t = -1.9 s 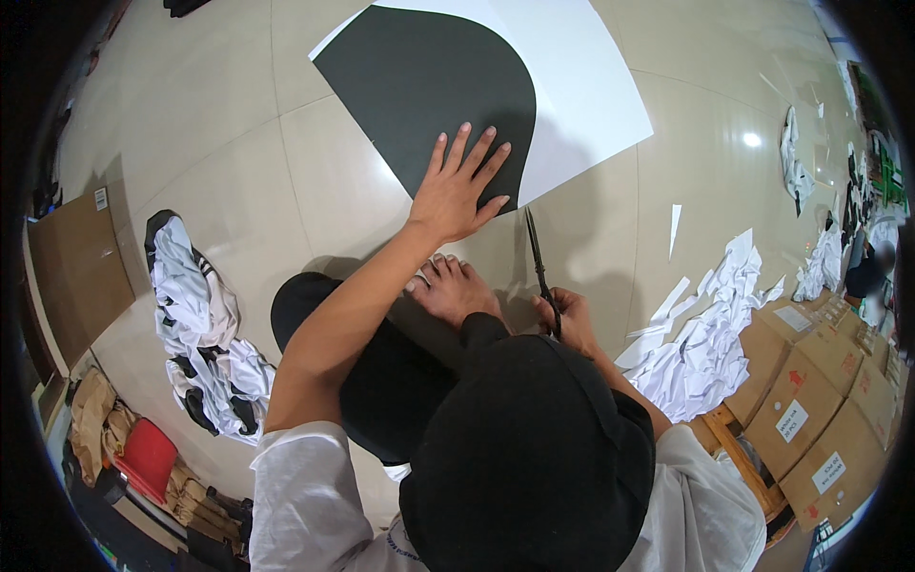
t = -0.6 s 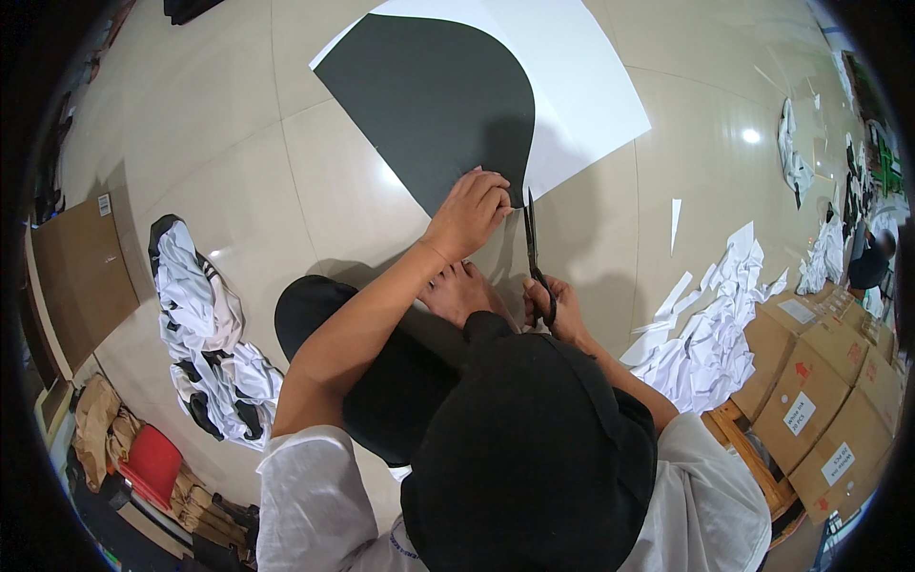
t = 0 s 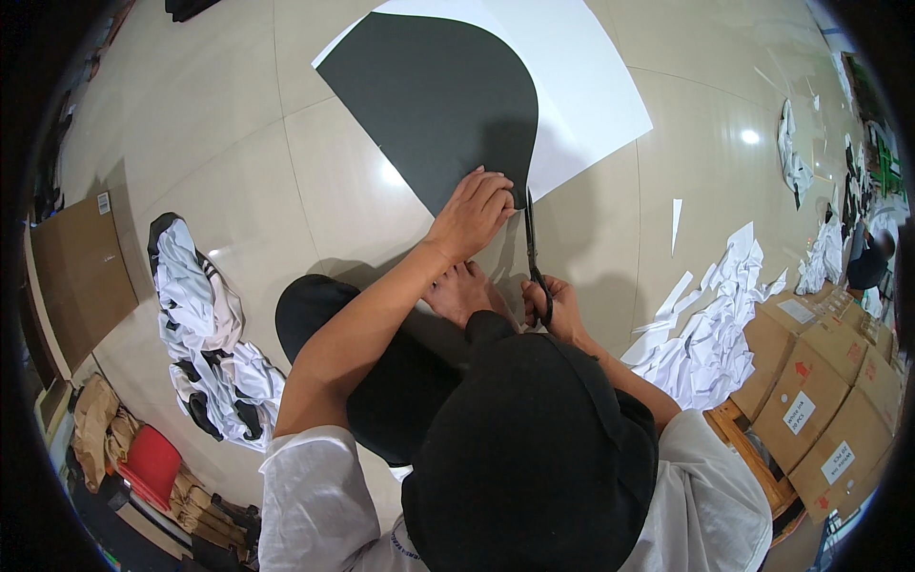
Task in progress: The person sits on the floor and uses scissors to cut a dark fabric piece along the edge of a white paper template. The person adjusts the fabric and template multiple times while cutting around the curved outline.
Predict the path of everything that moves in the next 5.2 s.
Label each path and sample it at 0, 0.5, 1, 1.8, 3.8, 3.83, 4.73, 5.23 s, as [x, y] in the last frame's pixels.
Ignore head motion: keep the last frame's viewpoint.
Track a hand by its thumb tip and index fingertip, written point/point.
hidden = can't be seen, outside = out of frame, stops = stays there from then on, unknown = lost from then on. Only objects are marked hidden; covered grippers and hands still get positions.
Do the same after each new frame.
black tailor scissors: [533, 259] [533, 261] [533, 262] [530, 263] [527, 249] [527, 249] [527, 235] [526, 237]
right hand: [524, 283]/[527, 297] [524, 283]/[528, 297] [523, 284]/[528, 300] [520, 287]/[524, 304] [515, 273]/[516, 286] [515, 273]/[516, 286] [512, 256]/[513, 271] [510, 257]/[511, 274]

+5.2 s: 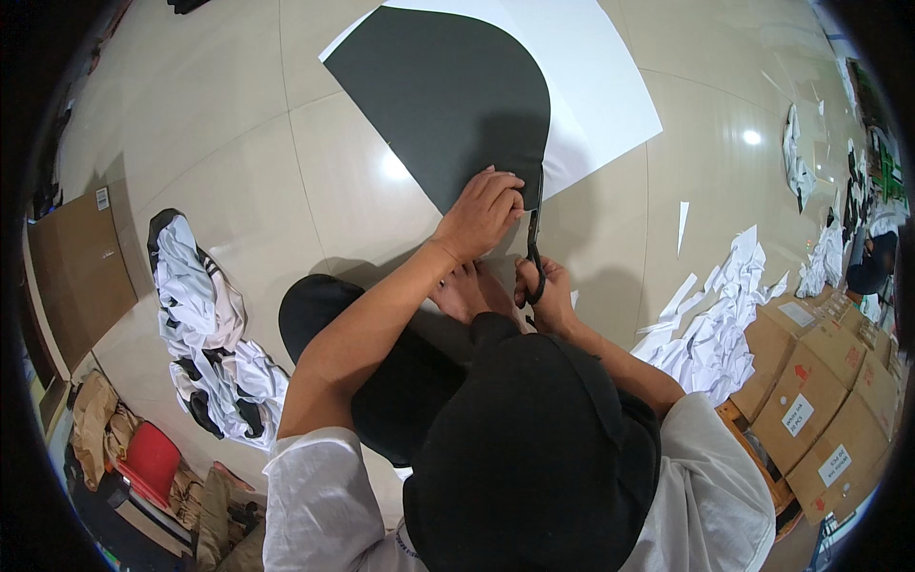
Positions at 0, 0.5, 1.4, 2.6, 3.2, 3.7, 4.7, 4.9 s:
black tailor scissors: [535, 237] [537, 221] [537, 220] [539, 207] [542, 197] [543, 193] [546, 181] [549, 176]
right hand: [519, 257]/[518, 274] [522, 245]/[519, 259] [518, 242]/[519, 256] [522, 230]/[522, 243] [528, 222]/[526, 235] [528, 213]/[526, 230] [533, 200]/[531, 219] [534, 197]/[533, 214]

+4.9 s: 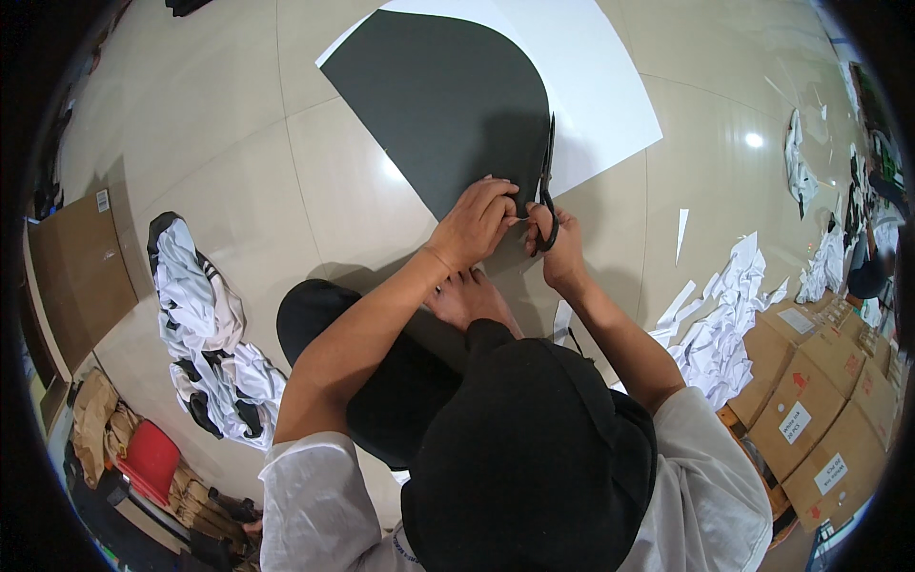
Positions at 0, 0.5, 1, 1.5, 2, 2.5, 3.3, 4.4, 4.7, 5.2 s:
black tailor scissors: [546, 183] [549, 186] [552, 173] [552, 174] [555, 161] [558, 158] [564, 159] [634, 156] [627, 172] [601, 200]
dark curved fabric piece: [443, 104] [443, 104] [444, 104] [444, 104] [443, 104] [444, 103] [444, 103] [435, 123] stops
white paper sheet: [592, 93] [592, 93] [593, 93] [592, 93] [591, 92] [592, 92] [592, 92] [569, 108] [566, 115] [571, 127]
right hand: [531, 204]/[530, 221] [534, 211]/[536, 222] [539, 196]/[541, 210] [540, 200]/[543, 210] [544, 186]/[547, 199] [550, 183]/[550, 193] [554, 187]/[562, 199] [609, 174]/[646, 170] [603, 194]/[645, 183] [577, 225]/[585, 242]

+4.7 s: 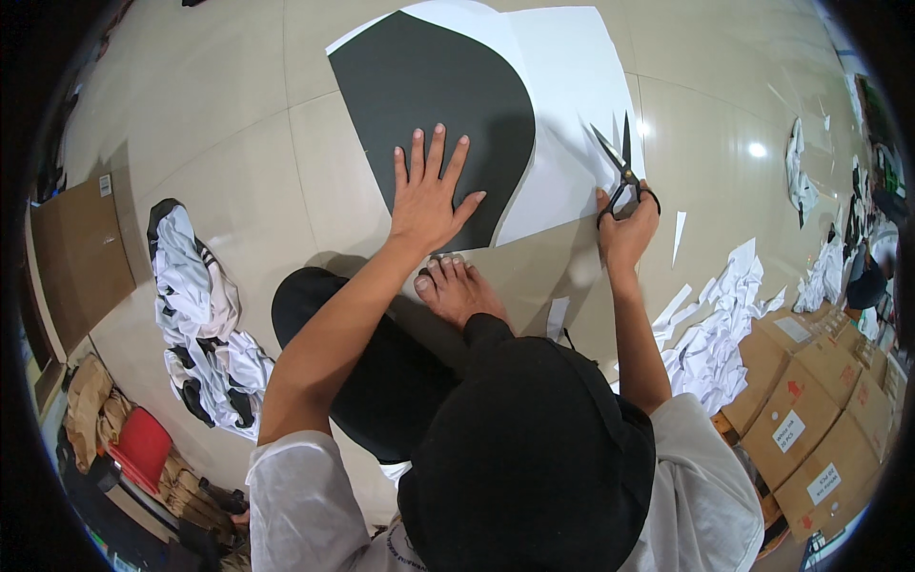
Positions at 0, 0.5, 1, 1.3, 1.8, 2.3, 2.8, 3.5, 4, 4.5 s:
black tailor scissors: [626, 173] [599, 200] [532, 234] [533, 213] [530, 202] [532, 204] [534, 205] [541, 202] [541, 188] [541, 188]
left hand: [479, 193]/[465, 139] [503, 201]/[499, 173] [507, 187]/[502, 179] stops
right hand: [601, 194]/[643, 185] [573, 224]/[581, 241] [522, 253]/[523, 275] [521, 230]/[521, 253] [515, 220]/[517, 239] [516, 224]/[518, 242] [518, 230]/[523, 244] [526, 227]/[529, 242] [528, 213]/[531, 228] [529, 213]/[532, 230]

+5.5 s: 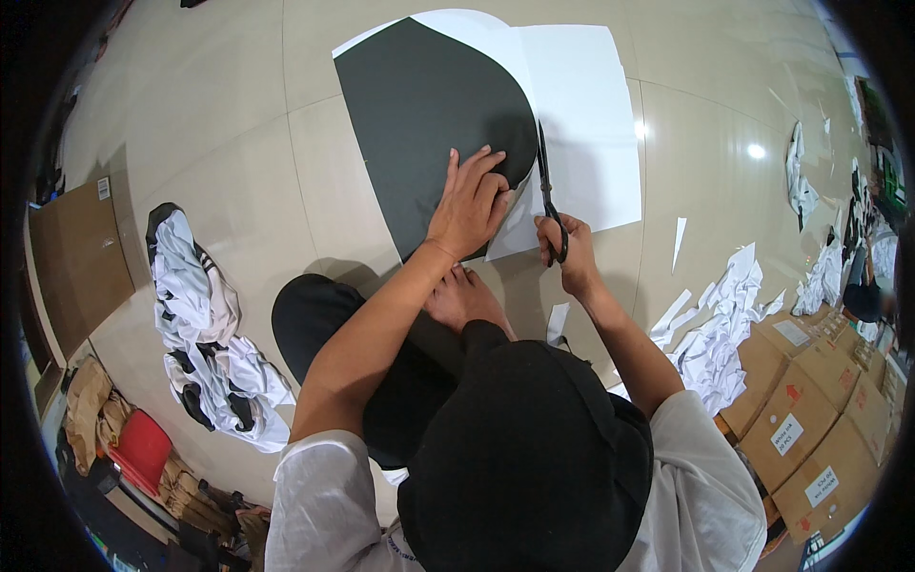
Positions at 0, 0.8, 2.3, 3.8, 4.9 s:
black tailor scissors: [548, 192] [547, 183] [552, 169] [557, 154] [561, 142]
right hand: [539, 219]/[541, 235] [539, 211]/[544, 224] [547, 197]/[555, 211] [555, 180]/[567, 196] [560, 171]/[574, 184]

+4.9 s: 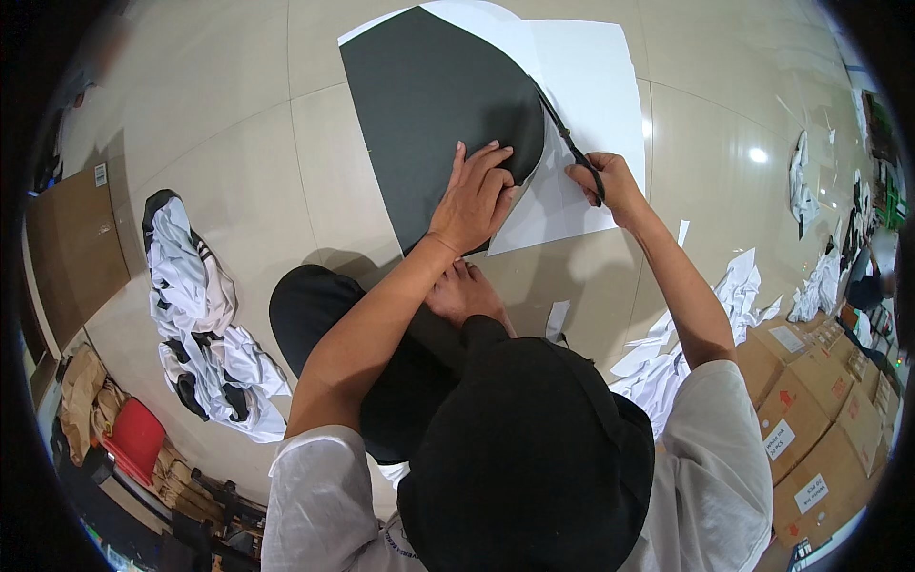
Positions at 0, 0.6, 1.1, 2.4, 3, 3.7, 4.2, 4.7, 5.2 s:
black tailor scissors: [568, 139] [562, 124] [567, 122] [561, 102] [559, 93] [551, 79] [550, 79] [547, 75] [539, 69]
right hand: [566, 168]/[579, 182] [562, 152]/[577, 168] [571, 152]/[586, 163] [569, 129]/[585, 141] [569, 123]/[587, 131] [563, 107]/[581, 119] [561, 108]/[583, 116] [558, 103]/[583, 113] [555, 99]/[574, 106]

